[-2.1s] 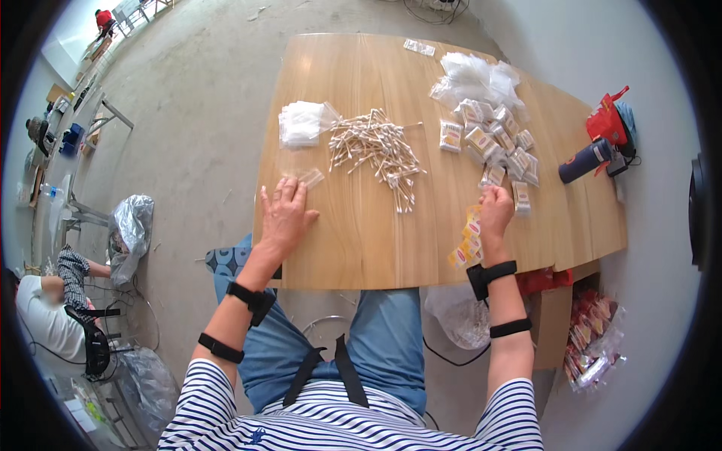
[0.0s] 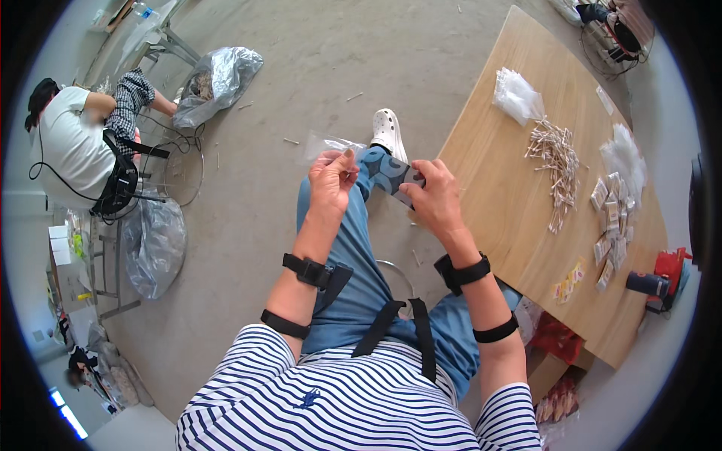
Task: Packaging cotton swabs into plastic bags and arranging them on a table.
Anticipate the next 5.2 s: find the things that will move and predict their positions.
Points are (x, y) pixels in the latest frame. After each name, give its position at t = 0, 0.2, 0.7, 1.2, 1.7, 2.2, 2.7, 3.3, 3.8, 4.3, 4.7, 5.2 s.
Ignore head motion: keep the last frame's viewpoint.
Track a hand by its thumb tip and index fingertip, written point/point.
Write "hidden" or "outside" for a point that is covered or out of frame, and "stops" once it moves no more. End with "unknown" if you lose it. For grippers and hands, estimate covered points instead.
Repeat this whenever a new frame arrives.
phone with blue-gray circle pattern: (389, 175) (391, 173) (392, 174) (410, 188) (405, 182) stops
small clear plastic bag: (333, 149) (338, 149) (352, 150) (391, 170) (382, 175) (392, 172) stops
small bunch of cotton swabs: (558, 214) (558, 214) (558, 214) (558, 214) (558, 214) (531, 197) (514, 203) (514, 203) (514, 203) (518, 186) (528, 199) (528, 199)
bunch of yellow paper labels: (569, 282) (569, 282) (569, 282) (569, 282) (569, 282) (569, 282) (569, 282) (561, 253) (557, 261) stops
large translucent bag of cotton swabs: (524, 335) (524, 335) (524, 335) (524, 335) (524, 335) (524, 335) (524, 335) (524, 335) (524, 335) (524, 335) (511, 329) (498, 342)
left hand: (350, 150)/(339, 154) (356, 150)/(345, 154) (376, 165)/(365, 156) (403, 177)/(392, 167) (377, 185)/(368, 181) (417, 212)/(413, 200) (473, 248)/(491, 212) (474, 248)/(492, 208) (482, 238)/(498, 201) (503, 217)/(518, 193) (501, 336)/(520, 322) (496, 366)/(506, 347)
right hand: (405, 188)/(414, 164) (402, 187)/(413, 165) (404, 189)/(415, 164) (439, 203)/(447, 183) (504, 208)/(513, 202) (520, 219)/(527, 213) (543, 233)/(559, 228) (535, 251)/(567, 245) (505, 245)/(522, 228) (526, 287)/(532, 289) (473, 324)/(491, 322) (474, 298)/(482, 289)

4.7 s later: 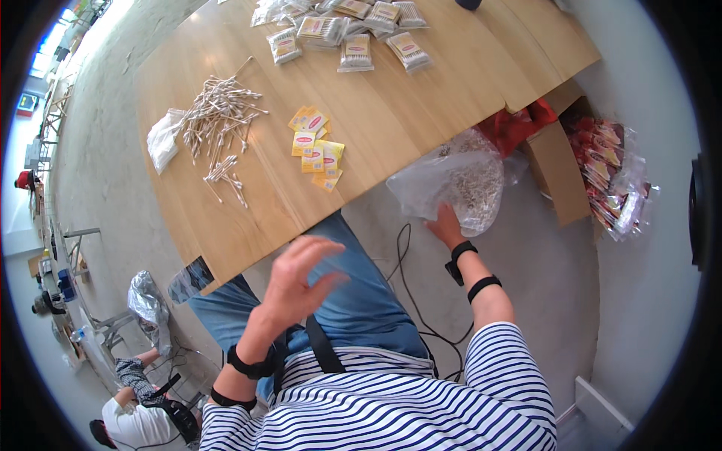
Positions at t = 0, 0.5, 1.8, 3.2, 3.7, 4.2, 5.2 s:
large translucent bag of cotton swabs: (455, 184) (474, 195) (439, 220) (427, 236) (421, 248) (417, 244) (430, 244)
left hand: (341, 280)/(339, 249) (374, 305)/(378, 270) (403, 207)/(397, 197) (389, 219)/(385, 198) (393, 228)/(397, 202) (388, 214)/(385, 206) (406, 213)/(406, 221)
right hand: (426, 223)/(436, 201) (412, 199)/(409, 186) (425, 343)/(425, 335) (402, 213)/(405, 196) (403, 218)/(403, 216) (403, 205)/(406, 194) (386, 230)/(395, 213)

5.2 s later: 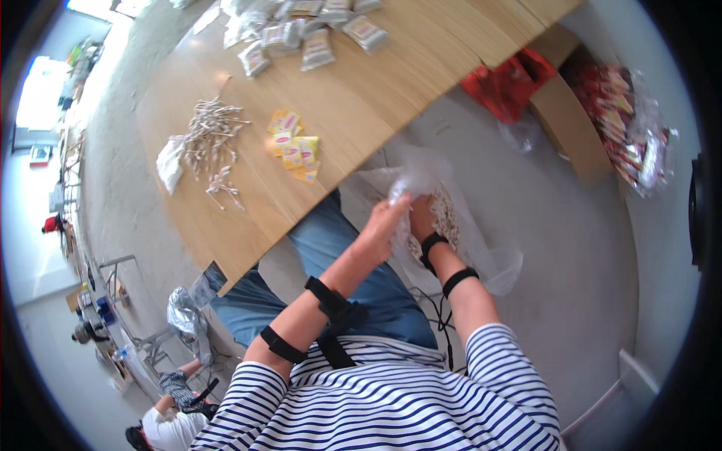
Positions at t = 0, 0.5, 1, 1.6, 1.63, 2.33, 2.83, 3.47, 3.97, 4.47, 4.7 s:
large translucent bag of cotton swabs: (438, 223) (437, 229) (424, 241) (414, 213) (415, 213) (404, 213) (405, 217) hidden hidden hidden hidden
large bunch of cotton swabs: hidden hidden hidden (412, 194) (412, 194) (425, 204) (421, 205) (430, 196) (250, 56) (211, 106) (224, 102)
left hand: (410, 194)/(415, 203) (415, 213)/(422, 213) (398, 200)/(409, 207) (378, 181)/(373, 169) (378, 181)/(373, 170) (368, 167)/(361, 164) (367, 165)/(363, 159) unknown
right hand: (406, 216)/(414, 198) (396, 211)/(396, 202) (405, 224)/(412, 199) (405, 229)/(393, 198) (404, 229)/(392, 198) (423, 230)/(415, 193) (421, 232)/(417, 196) (430, 238)/(430, 181) (246, 101)/(218, 42) (211, 133)/(195, 88) (227, 94)/(246, 77)

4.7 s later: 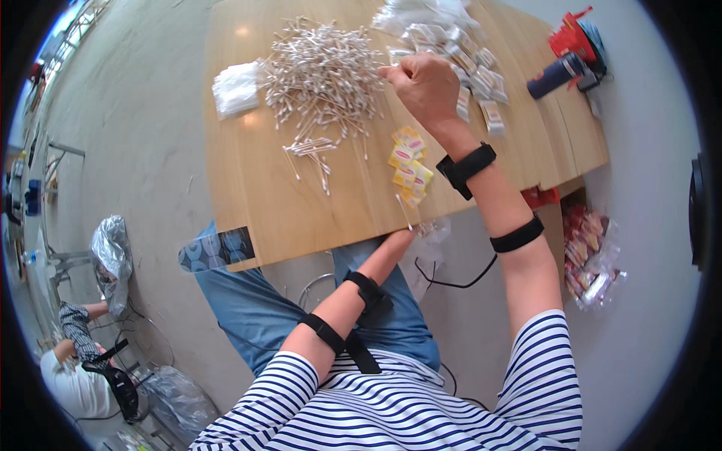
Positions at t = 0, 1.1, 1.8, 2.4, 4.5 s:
large translucent bag of cotton swabs: hidden (417, 254) (428, 263) (448, 274) (463, 251)
right hand: (377, 75)/(401, 76) (445, 233)/(445, 230) (442, 344)/(442, 342) (437, 256)/(439, 246) (421, 249)/(415, 233)

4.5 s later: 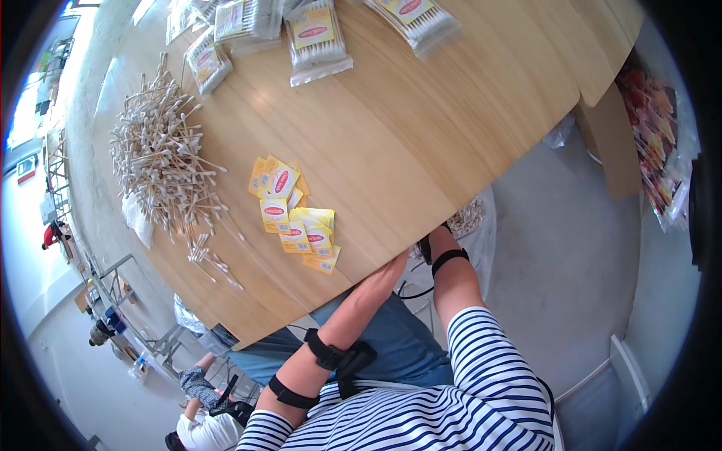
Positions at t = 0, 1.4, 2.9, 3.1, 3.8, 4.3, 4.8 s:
large translucent bag of cotton swabs: (468, 231) (423, 253) stops
large bunch of cotton swabs: hidden (433, 179) (506, 223) (215, 17) (165, 103) (141, 141) (146, 148)
left hand: (372, 255)/(398, 230) (363, 348)/(368, 329) (309, 358)/(309, 341) (309, 362)/(308, 346) (303, 363)/(299, 348) (306, 361)/(304, 343) (304, 366)/(301, 348)
right hand: (445, 188)/(432, 171) (439, 209)/(461, 166) (490, 340)/(527, 176) unknown

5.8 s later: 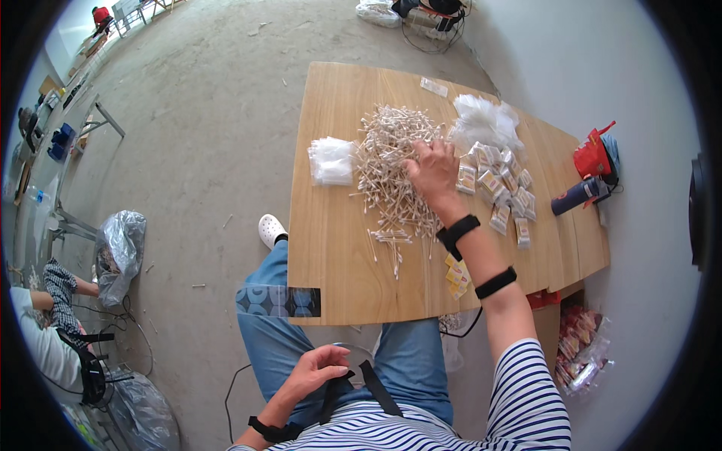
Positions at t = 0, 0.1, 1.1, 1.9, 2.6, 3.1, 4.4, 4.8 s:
large bunch of cotton swabs: hidden hidden hidden hidden hidden (437, 328) (499, 336) (529, 227)
left hand: (345, 369)/(348, 354) (344, 370)/(348, 355) (417, 380)/(419, 358) (402, 370)/(400, 370) (403, 370)/(399, 370) (407, 376)/(403, 365) (368, 379)/(373, 363) (363, 386)/(369, 370)
right hand: (406, 164)/(415, 147) (400, 182)/(406, 163) (421, 340)/(421, 336) (404, 345)/(408, 339) (405, 360)/(406, 347) (426, 334)/(432, 323) (501, 353)/(507, 334) (533, 249)/(530, 224)

